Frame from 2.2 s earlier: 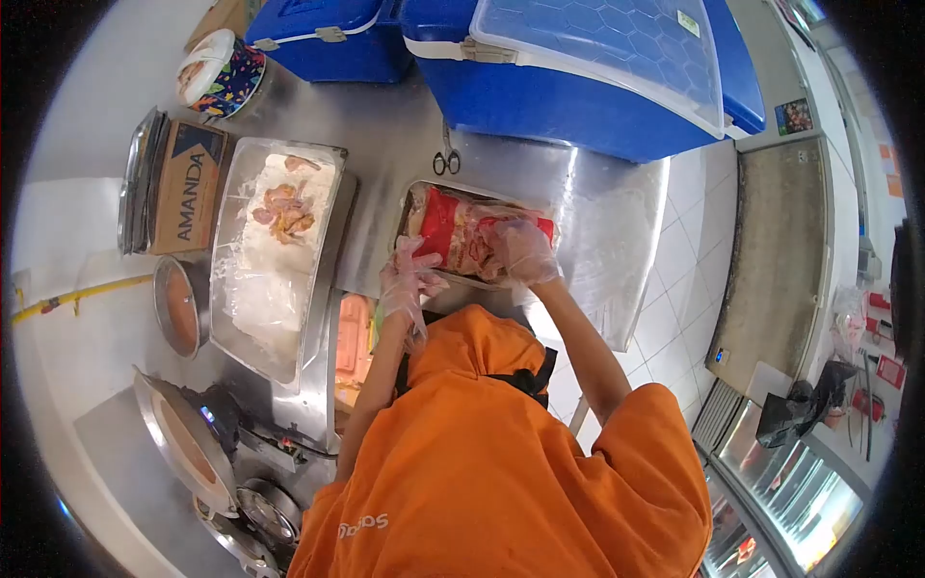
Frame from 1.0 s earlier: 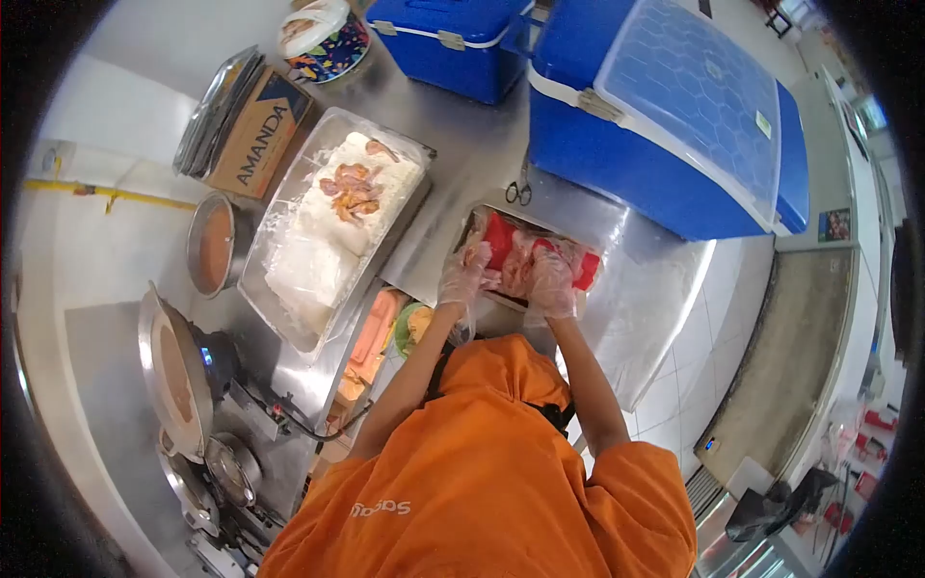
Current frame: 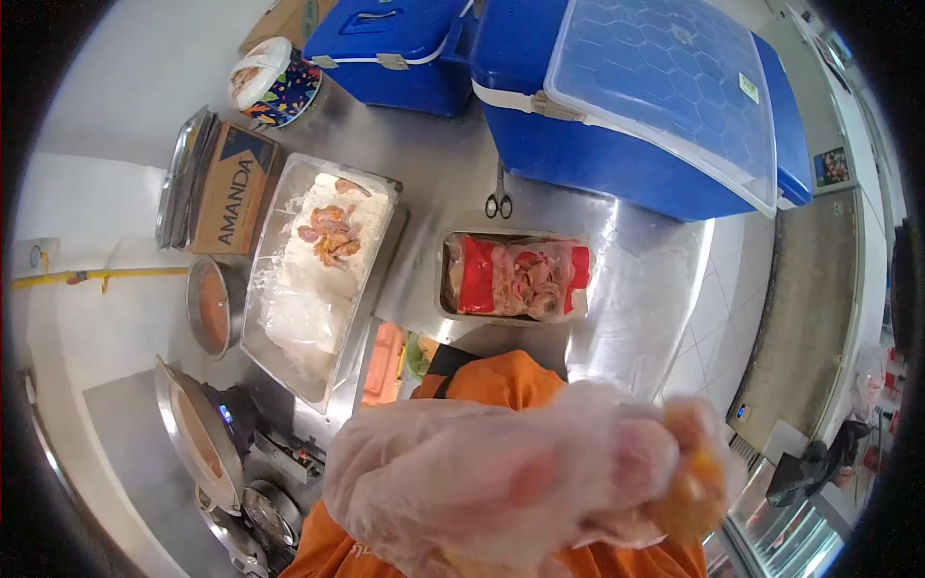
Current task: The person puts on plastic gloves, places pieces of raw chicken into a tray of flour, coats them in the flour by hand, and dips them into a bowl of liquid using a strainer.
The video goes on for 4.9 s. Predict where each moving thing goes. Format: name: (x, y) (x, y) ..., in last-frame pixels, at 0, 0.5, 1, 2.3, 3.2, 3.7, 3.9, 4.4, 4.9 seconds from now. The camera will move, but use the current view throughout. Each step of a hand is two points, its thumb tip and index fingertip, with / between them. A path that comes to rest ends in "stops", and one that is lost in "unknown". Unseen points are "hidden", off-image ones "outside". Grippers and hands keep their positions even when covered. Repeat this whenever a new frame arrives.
red plastic pack of chicken: (517, 277) (517, 277) (517, 277) (538, 288) (518, 273) (519, 275) (522, 275) (519, 264) (519, 264)
raw chicken piece: (691, 474) (544, 427) (319, 246) hidden hidden hidden hidden hidden hidden
handful of raw chicken pieces: hidden hidden hidden hidden (504, 284) (503, 284) (485, 280) (514, 286) (488, 281)
left hand: (490, 346)/(502, 280) (437, 270)/(467, 240) (296, 241)/(302, 240) (489, 292)/(492, 282) (514, 313)/(511, 292) (510, 307)/(502, 290) (489, 296)/(479, 280) (486, 281)/(502, 288) (443, 297)/(457, 298)
right hand: (524, 391)/(520, 322) (435, 369)/(409, 329) (548, 298)/(536, 285) (522, 295)/(525, 279) (513, 283)/(515, 279) (520, 290)/(516, 277) (529, 304)/(531, 286) (510, 314)/(509, 291) (482, 282)/(461, 287)

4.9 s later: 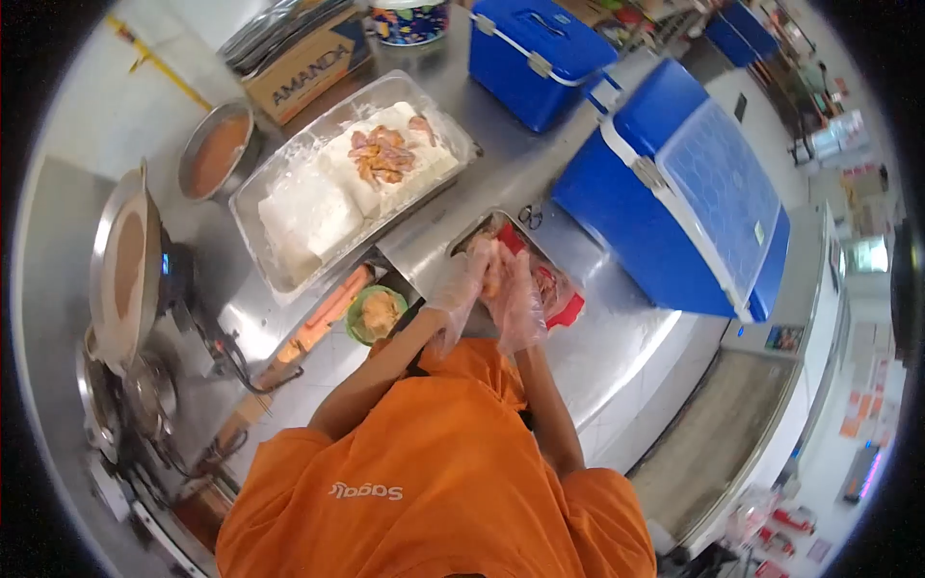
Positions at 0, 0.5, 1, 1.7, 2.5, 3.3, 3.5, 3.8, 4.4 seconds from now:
clear plastic bag: (309, 211) (309, 211) (309, 211) (288, 216) (330, 191) (330, 175) (342, 165) (337, 169) (319, 161)
handful of raw chicken pieces: (493, 269) (399, 147) (380, 145) stops
left hand: (486, 251)/(489, 261) (311, 219)/(309, 220) (295, 241)/(298, 258) (307, 243)/(309, 256) (315, 226)/(330, 227) (302, 213)/(313, 203) (308, 215)/(317, 207) (306, 214)/(311, 208) (261, 167)/(264, 160)
right hand: (524, 257)/(501, 253) (394, 159)/(395, 150) (355, 186)/(360, 180) (265, 208)/(291, 192) (293, 136)/(306, 144) (314, 138)/(322, 143) (293, 142)/(304, 150) (280, 147)/(293, 153) (366, 135)/(374, 140)

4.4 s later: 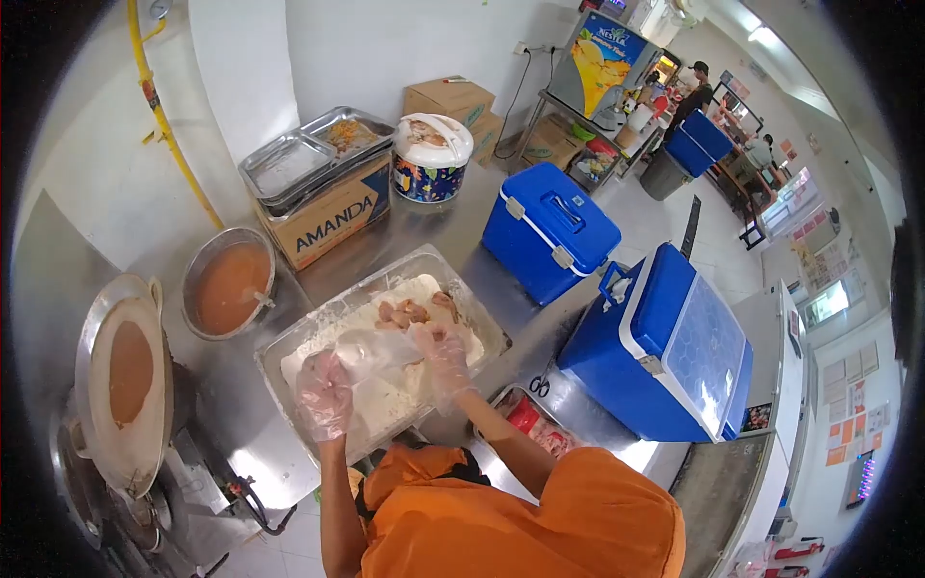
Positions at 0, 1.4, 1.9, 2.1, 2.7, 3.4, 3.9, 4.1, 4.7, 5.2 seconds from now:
clear plastic bag: (376, 354) (376, 345) (374, 346) (369, 350) (363, 353) (379, 344) (384, 352) (399, 351) (449, 324) (373, 356)
left hand: (328, 363)/(329, 355) (341, 353)/(340, 332) (344, 370)/(333, 354) (338, 384)/(331, 370) (317, 380)/(315, 364) (359, 385)/(354, 370) (388, 383)/(389, 374) (391, 388)/(394, 383) (336, 391)/(329, 390) (356, 382)/(353, 382)
right hand: (418, 330)/(423, 332) (406, 342)/(404, 316) (392, 329)/(392, 323) (399, 334)/(399, 322) (397, 348)/(400, 312) (402, 337)/(396, 324) (390, 376)/(390, 337) (414, 369)/(420, 346) (438, 340)/(437, 334) (378, 380)/(376, 357)

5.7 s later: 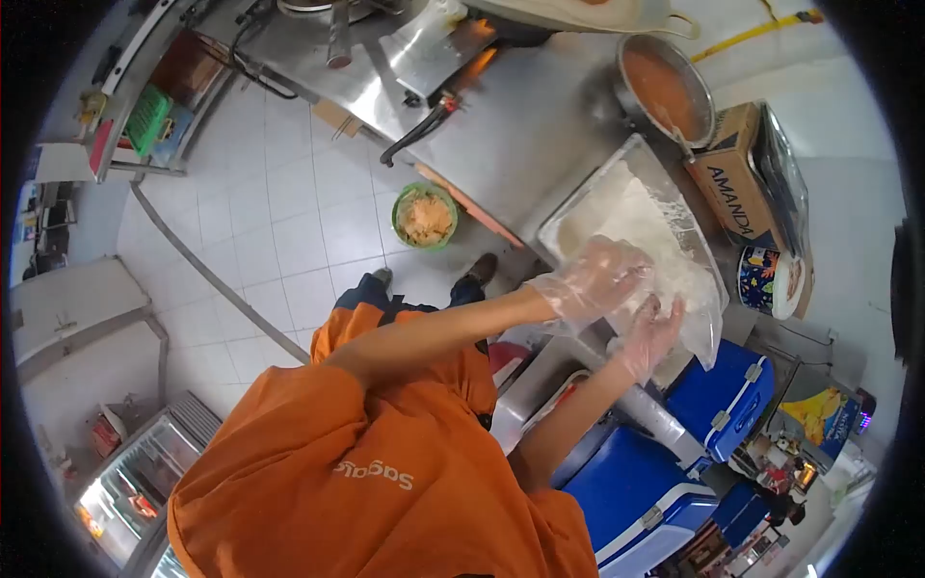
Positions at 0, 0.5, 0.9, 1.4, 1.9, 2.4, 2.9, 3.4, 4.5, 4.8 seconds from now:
large tray of flour: (633, 253) (633, 253) (633, 253) (633, 253) (633, 253) (584, 234) (579, 206) (606, 210) stops
clear plastic bag: (685, 301) (442, 242) (428, 213) stops
left hand: (634, 273)/(642, 261) (375, 217)/(380, 218) (363, 218)/(366, 220) (389, 226)/(388, 227) (576, 291)/(567, 277) (495, 234)/(504, 225) (488, 214)/(486, 202) (526, 229)/(518, 212) (619, 217)/(623, 191) (602, 206)/(609, 189)
right hand: (650, 297)/(674, 293) (408, 257)/(423, 241) (419, 214)/(432, 209) (408, 240)/(414, 227) (652, 285)/(669, 284) (627, 255)/(656, 240) (606, 230)/(631, 220) (614, 199)/(620, 195) (632, 237)/(623, 227) (622, 225)/(629, 214)

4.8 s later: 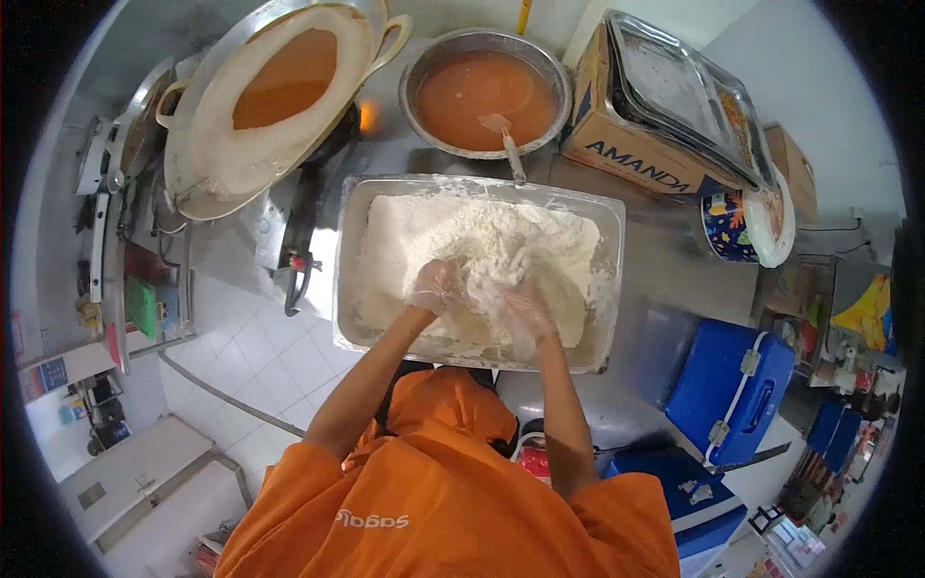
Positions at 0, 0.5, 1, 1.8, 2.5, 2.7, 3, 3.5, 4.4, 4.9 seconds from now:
left hand: (461, 280)/(465, 254) (490, 302)/(476, 249) (483, 290)/(475, 261) (478, 284)/(474, 275) (478, 278)/(470, 259) (469, 286)/(463, 275) (467, 292)/(454, 256) (419, 322)/(410, 318) (478, 287)/(473, 252) (468, 278)/(464, 260)
right hand: (494, 286)/(509, 261) (517, 285)/(533, 259) (530, 290)/(541, 279) (514, 279)/(519, 256) (497, 254)/(504, 243) (512, 263)/(520, 256) (511, 275)/(513, 252) (500, 267)/(510, 247) (495, 304)/(505, 278) (487, 282)/(498, 264)

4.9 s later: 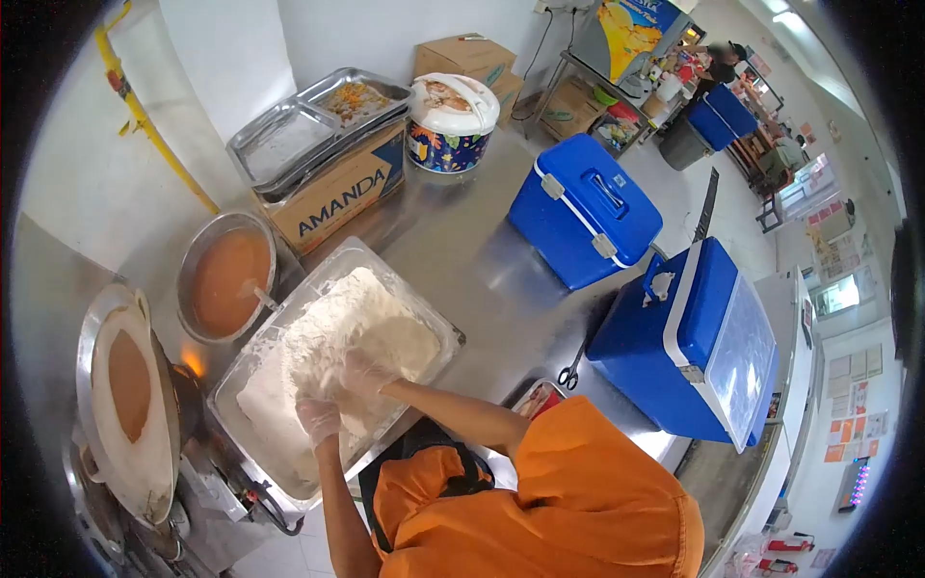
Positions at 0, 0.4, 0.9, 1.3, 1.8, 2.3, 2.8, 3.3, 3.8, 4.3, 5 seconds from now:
red plastic pack of chicken: (542, 402) (542, 402) (542, 402) (542, 402) (542, 402) (542, 402) (542, 402) (542, 402) (542, 402) (542, 402) (527, 425)
small steel tray: (538, 397) (538, 397) (538, 397) (538, 397) (538, 397) (538, 397) (538, 397) (538, 397) (538, 397) (545, 429) (511, 422)
left hand: (331, 390)/(320, 383) (326, 448)/(321, 447) (313, 460)/(306, 452) (311, 431)/(296, 415) (422, 432)/(422, 418) (538, 443)/(538, 433) (320, 376)/(339, 364) (281, 388)/(277, 373) (544, 441)/(537, 440) (517, 440)/(512, 435) (485, 428)/(474, 430)
right hand: (338, 379)/(334, 362) (354, 383)/(347, 357) (330, 384)/(321, 364) (319, 357)/(318, 341) (485, 435)/(484, 427) (559, 453)/(561, 448) (329, 395)/(322, 373) (382, 435)/(372, 416) (574, 459)/(574, 451) (577, 464)/(579, 455) (539, 444)/(538, 434)

